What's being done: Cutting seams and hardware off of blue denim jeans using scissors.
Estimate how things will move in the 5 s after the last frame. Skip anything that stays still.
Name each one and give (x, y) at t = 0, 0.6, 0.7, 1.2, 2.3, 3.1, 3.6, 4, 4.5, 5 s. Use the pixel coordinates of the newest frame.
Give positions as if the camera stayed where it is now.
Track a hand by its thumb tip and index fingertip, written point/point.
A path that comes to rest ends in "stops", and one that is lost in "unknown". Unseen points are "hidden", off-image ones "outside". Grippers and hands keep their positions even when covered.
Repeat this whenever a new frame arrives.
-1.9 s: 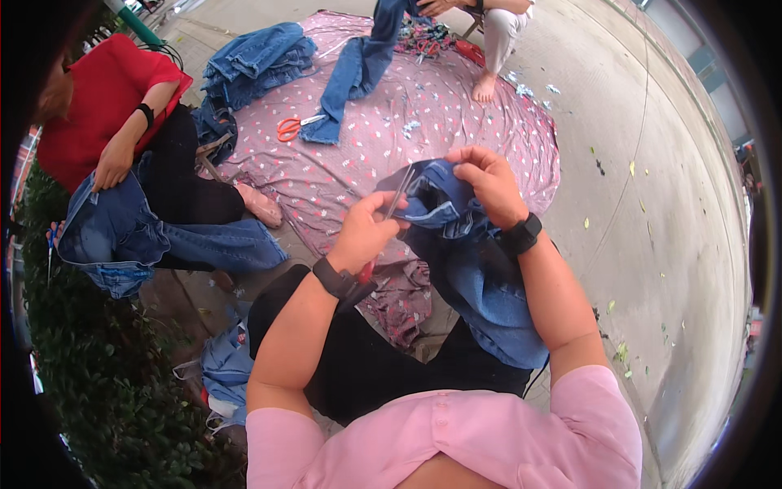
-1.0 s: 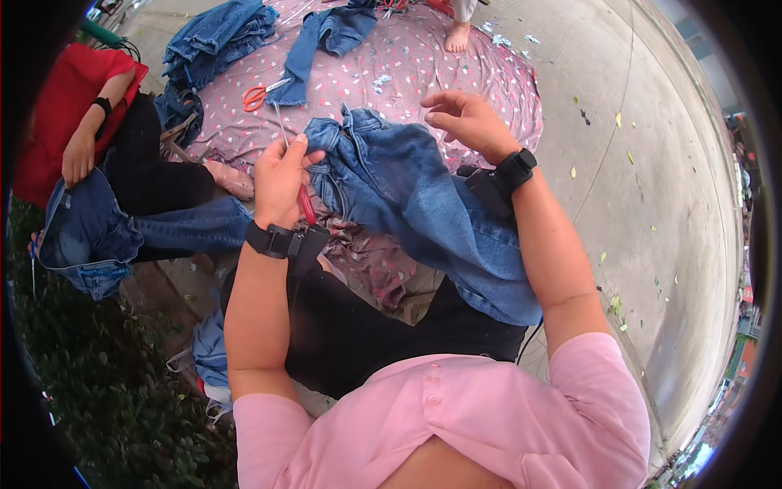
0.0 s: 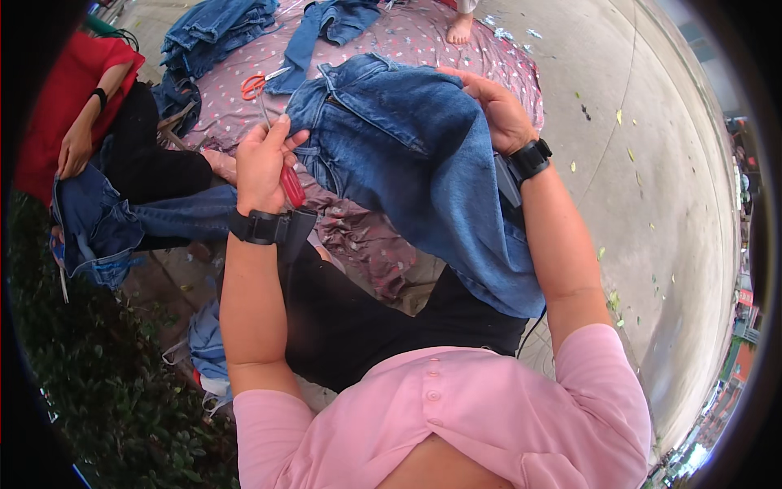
blue denim jeans: (428, 165) (429, 166) (431, 170) (432, 178) (462, 216) (454, 208) (450, 208) (445, 214) (448, 208) (449, 208)
red-handled scissors: (281, 161) (298, 167) (301, 168) (319, 170) (352, 171) (408, 106) (414, 104) (387, 117) (397, 108) (394, 109)
left hand: (283, 118)/(285, 126) (315, 121)/(306, 128) (318, 122)/(308, 128) (337, 129)/(336, 130) (351, 117)/(347, 118) (336, 115)/(356, 120) (371, 134)/(372, 125) (365, 140)/(365, 130) (373, 141)/(372, 124) (365, 138)/(367, 127)
right hand: (460, 91)/(431, 74) (462, 91)/(434, 73) (461, 90)/(434, 72) (443, 102)/(431, 88) (354, 180)/(354, 167) (401, 134)/(390, 109) (399, 126)/(404, 92) (384, 141)/(380, 108) (393, 132)/(392, 101) (388, 130)/(388, 100)

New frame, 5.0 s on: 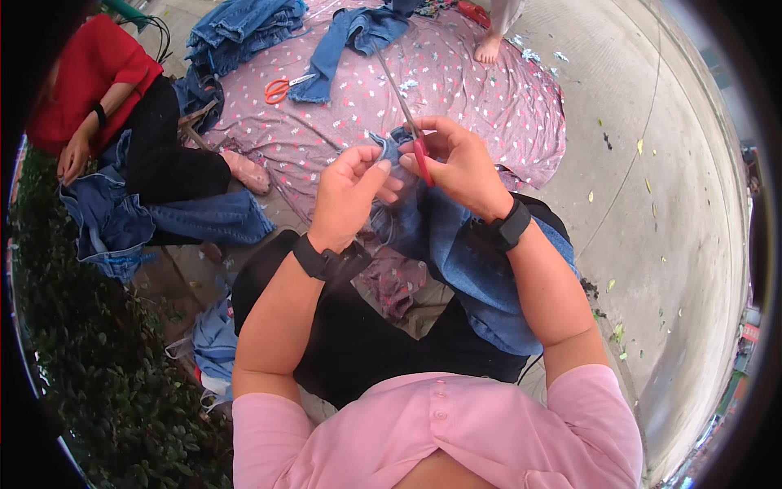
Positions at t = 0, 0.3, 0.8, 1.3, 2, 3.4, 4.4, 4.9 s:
blue denim jeans: (462, 244) (455, 246) (453, 245) (458, 246) (464, 261) (449, 251) (453, 249) (451, 256)
red-handled scissors: (415, 138) (416, 137) (412, 138) (414, 135) (409, 179) (400, 134) (415, 141) (401, 143)
left hand: (384, 166)/(388, 154) (378, 165)/(384, 155) (378, 166)/(387, 158) (381, 171)/(388, 159) (405, 193)/(405, 182) (399, 185)/(387, 177) (387, 180)/(387, 169) (392, 186)/(390, 174)
right hand: (408, 160)/(410, 128) (405, 160)/(410, 132) (402, 160)/(405, 127) (404, 158)/(409, 121) (415, 185)/(403, 157) (395, 155)/(390, 128) (408, 158)/(407, 124) (399, 161)/(398, 127)

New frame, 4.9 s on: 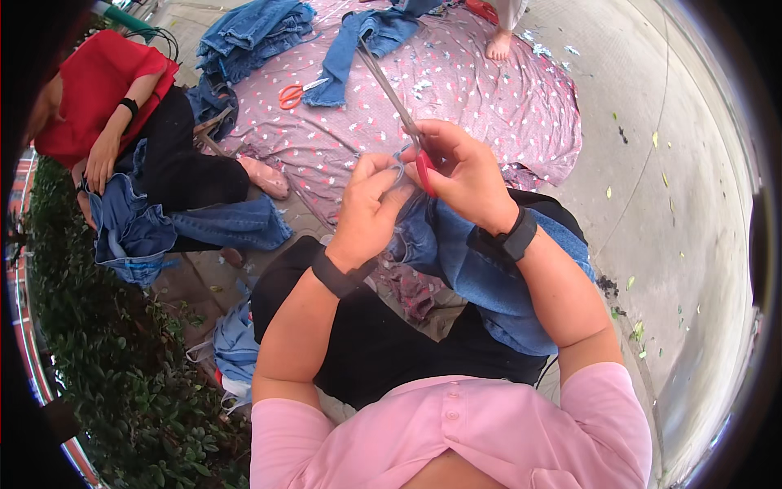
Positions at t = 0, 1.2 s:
left hand: (411, 188)/(408, 176) (394, 180)/(401, 180)

